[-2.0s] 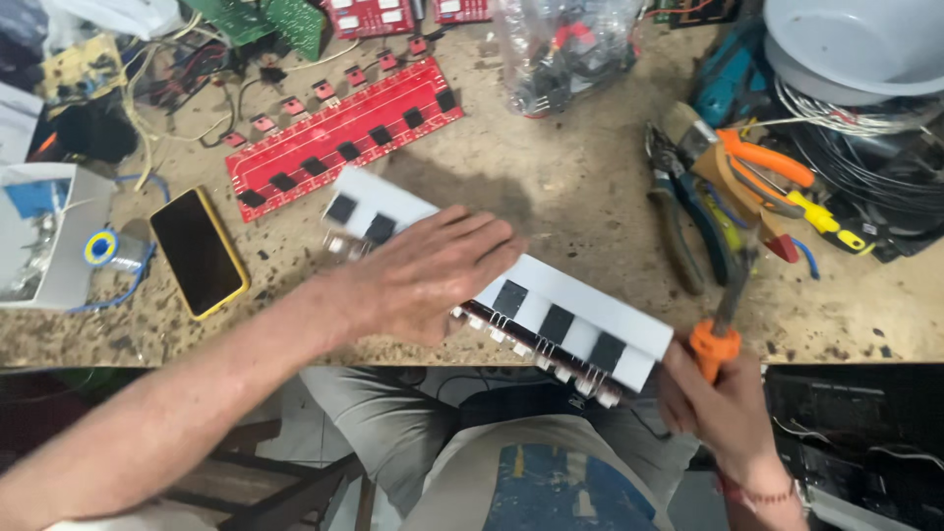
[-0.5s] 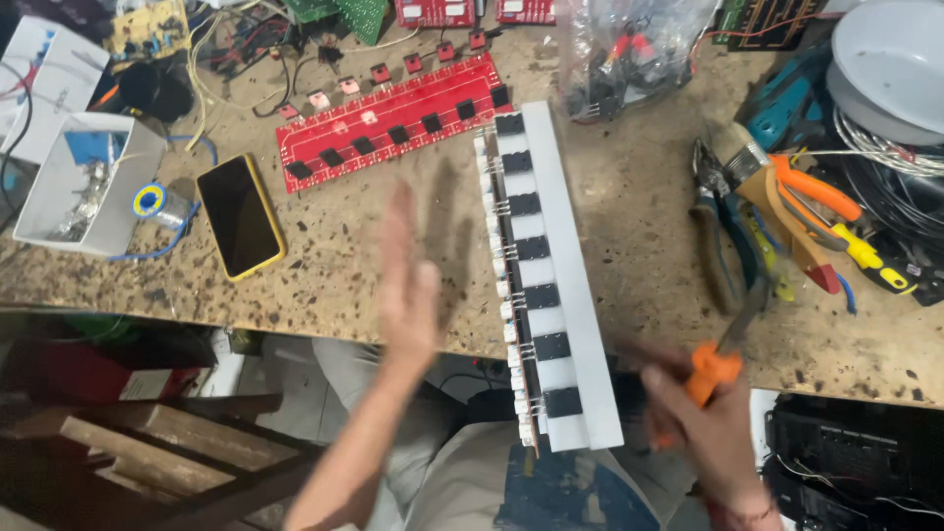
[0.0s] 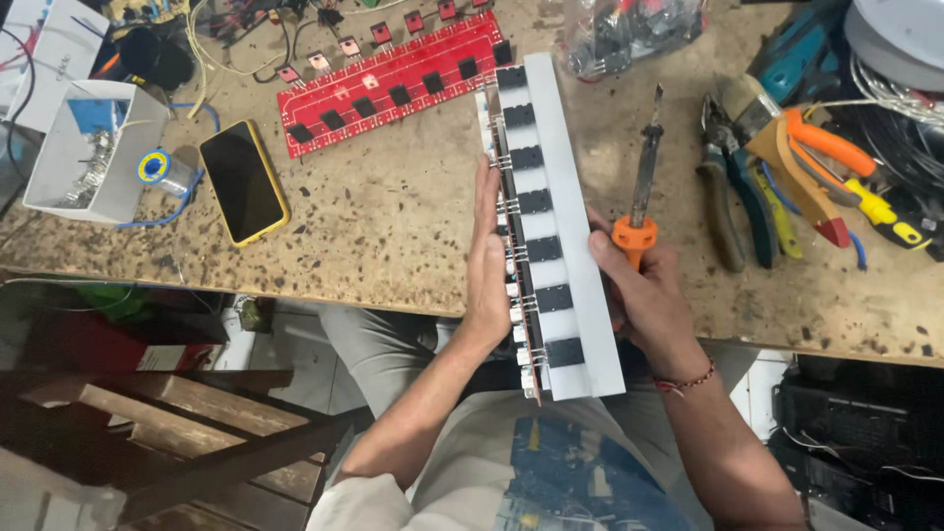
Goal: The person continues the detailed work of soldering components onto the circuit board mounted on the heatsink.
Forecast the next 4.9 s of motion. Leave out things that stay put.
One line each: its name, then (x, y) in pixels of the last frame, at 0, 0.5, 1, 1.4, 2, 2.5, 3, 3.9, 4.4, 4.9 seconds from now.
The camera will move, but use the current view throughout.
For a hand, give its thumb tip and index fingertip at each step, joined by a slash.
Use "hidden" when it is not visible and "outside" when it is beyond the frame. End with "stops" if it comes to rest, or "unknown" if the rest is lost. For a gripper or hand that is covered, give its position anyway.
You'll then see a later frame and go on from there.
orange-handled soldering iron: (634, 233) (633, 237) (639, 236) (636, 237) (633, 240) (630, 239) (667, 224) (654, 201) (654, 189) (654, 189)
left hand: (487, 236)/(486, 168) (490, 239)/(492, 168) (463, 258)/(462, 183) (489, 286)/(486, 204) (493, 281)/(489, 202) (497, 281)/(487, 204) (499, 289)/(492, 209) (422, 248)/(436, 161) (463, 169)/(501, 109) (479, 148)/(538, 110)
right hand: (595, 239)/(586, 213) (593, 241)/(581, 219) (595, 244)/(584, 216) (594, 247)/(589, 216) (584, 243)/(576, 218) (580, 241)/(572, 214) (615, 241)/(628, 234) (660, 251)/(692, 215) (513, 403)/(608, 331) (522, 411)/(642, 353)

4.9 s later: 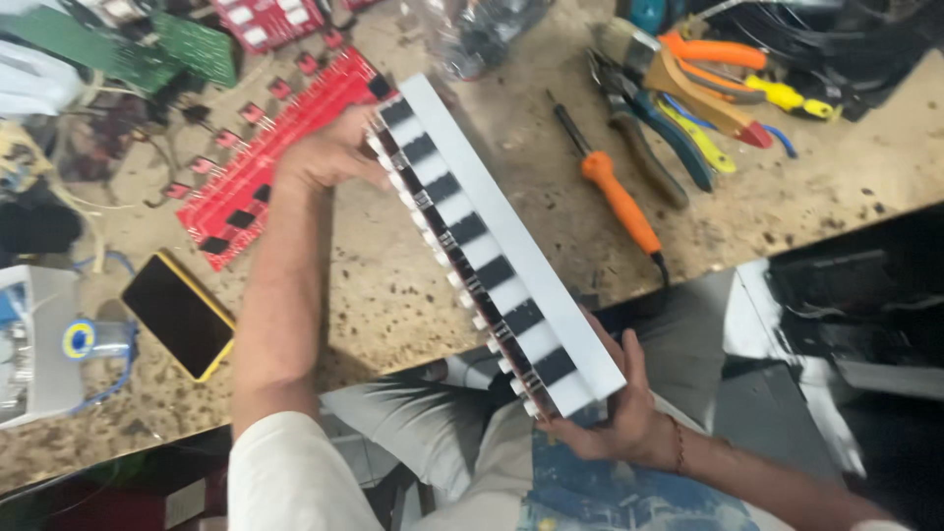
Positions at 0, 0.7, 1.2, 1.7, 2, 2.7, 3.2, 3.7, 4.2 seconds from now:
red circuit board on aluminium heatsink: (490, 251) (515, 246) (431, 301) (443, 308) (439, 302) (439, 274) (414, 261) (399, 255) (405, 244)
left hand: (397, 193)/(438, 133) (385, 196)/(384, 167) (295, 299)/(314, 285) (299, 288)/(319, 340) (283, 284)/(307, 332) (293, 258)/(318, 306) (285, 250)/(323, 293) (255, 217)/(233, 268) (466, 267)/(428, 195)
right hand: (546, 426)/(635, 327) (671, 344)/(710, 283) (625, 261)/(596, 206) (619, 234)/(586, 257) (611, 213)/(577, 247) (651, 250)/(634, 249) (524, 267)/(507, 191) (501, 248)/(499, 179) (501, 245)/(504, 175)

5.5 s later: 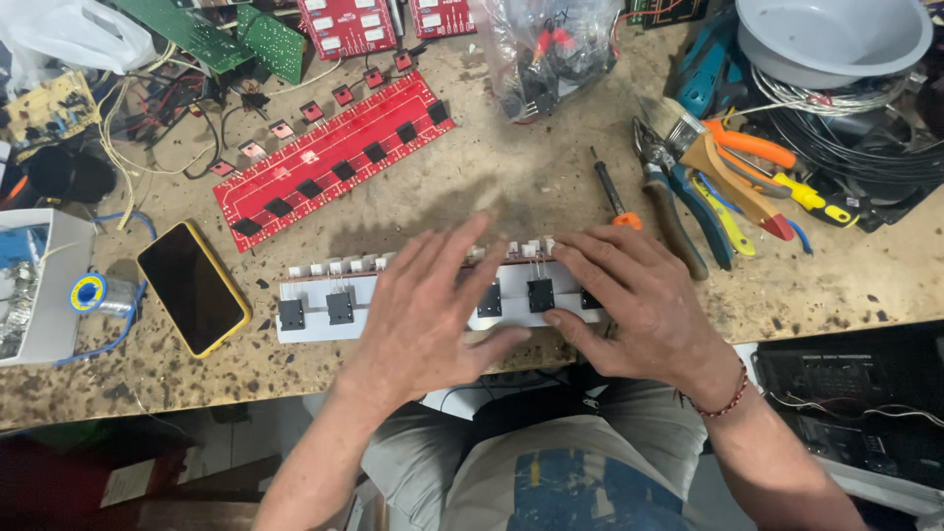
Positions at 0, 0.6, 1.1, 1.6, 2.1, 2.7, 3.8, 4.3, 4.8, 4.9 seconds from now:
red circuit board on aluminium heatsink: (447, 292) (454, 295) (462, 296) (452, 295) (431, 306) (433, 304) (440, 306) stops
orange-handled soldering iron: (627, 221) (627, 221) (637, 224) (723, 254) (668, 362) (664, 356) (651, 369) (660, 367) (668, 365) (668, 364)
left hand: (531, 330)/(503, 244) (546, 328)/(519, 260) (553, 317)/(532, 262) (547, 317)/(514, 265) (534, 328)/(503, 273) (533, 322)/(502, 272) (540, 324)/(508, 275) (509, 312)/(510, 279) (529, 313)/(512, 273) (550, 330)/(512, 276)
right hand: (545, 308)/(554, 250) (615, 293)/(624, 244) (638, 291)/(671, 281) (737, 304)/(748, 263) (736, 390)/(743, 336) (719, 384)/(733, 335) (687, 404)/(717, 364) (692, 410)/(726, 362) (701, 407)/(728, 361) (699, 401)/(729, 361)

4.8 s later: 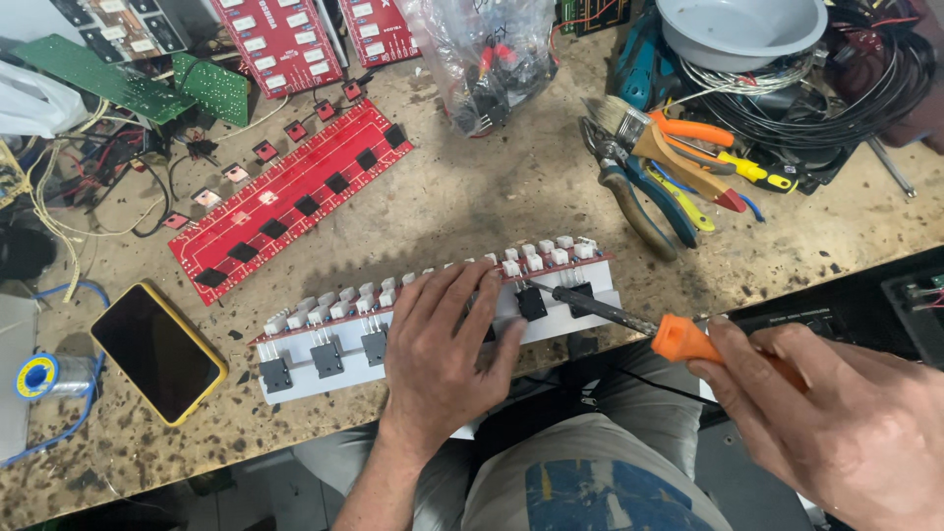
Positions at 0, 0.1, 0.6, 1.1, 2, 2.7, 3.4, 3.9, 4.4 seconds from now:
orange-handled soldering iron: (674, 338) (675, 337) (679, 339) (686, 292) (676, 328) (673, 335) (672, 334) (671, 331) (741, 254)
left hand: (523, 314)/(500, 278) (547, 328)/(501, 280) (530, 315)/(498, 279) (531, 312)/(498, 277) (530, 315)/(497, 277) (525, 312)/(497, 278) (519, 302)/(499, 272) (528, 307)/(501, 272) (526, 298)/(496, 258)
right hand: (703, 377)/(720, 328) (700, 372)/(721, 328) (708, 385)/(726, 330) (709, 319)/(723, 303) (726, 364)/(704, 326) (730, 397)/(703, 333) (711, 387)/(730, 322) (704, 378)/(725, 319) (768, 288)/(764, 270)

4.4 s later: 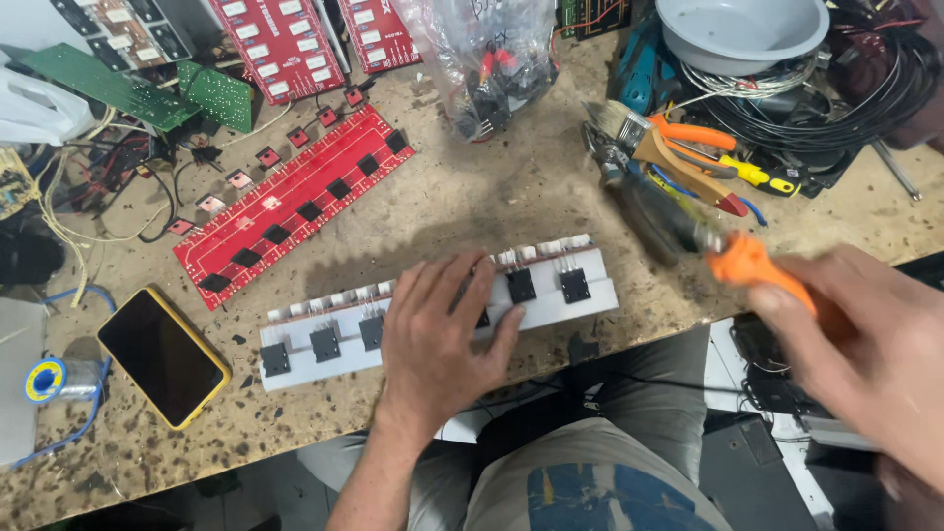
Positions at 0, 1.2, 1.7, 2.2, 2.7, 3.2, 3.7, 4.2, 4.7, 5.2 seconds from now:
red circuit board on aluminium heatsink: (438, 313) (440, 276) (439, 279) (439, 279) (439, 280) (429, 282) (419, 282) (425, 283) stops
orange-handled soldering iron: (739, 261) (606, 188) (604, 186) (604, 185) (626, 171) (676, 211) (648, 220) (647, 218) (639, 222) (629, 238)
left hand: (523, 306)/(493, 266) (512, 271)/(484, 242) (513, 273)/(482, 234) (514, 277)/(482, 235) (512, 277)/(502, 231) (512, 279)/(482, 235) (508, 284)/(480, 244) (504, 272)/(491, 242) stops
right hand: (766, 296)/(763, 277) (577, 224)/(578, 212) (578, 219)/(577, 214) (578, 217)/(577, 213) (593, 217)/(602, 196) (688, 238)/(707, 195) (674, 244)/(680, 217) (667, 232)/(675, 196) (665, 229)/(677, 208) (649, 250)/(672, 223)

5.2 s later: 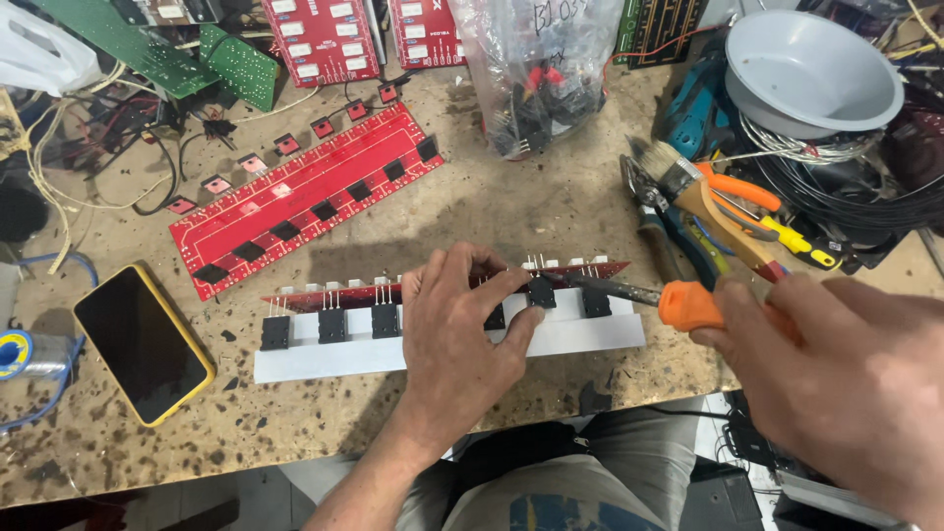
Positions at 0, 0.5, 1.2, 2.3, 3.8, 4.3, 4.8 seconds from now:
orange-handled soldering iron: (683, 305) (676, 317) (680, 315) (652, 322) (666, 303) stops
left hand: (537, 311)/(525, 281) (537, 312)/(526, 280) (538, 314)/(525, 282) (535, 314)/(527, 282) (562, 298)/(509, 282) (558, 297)/(541, 302) (560, 297)/(543, 308)
right hand: (704, 323)/(734, 299) (704, 326)/(726, 309) (705, 336)/(728, 304) (728, 323)/(703, 300) (687, 311)/(774, 337) (775, 291)/(767, 314) (741, 279)/(778, 324)

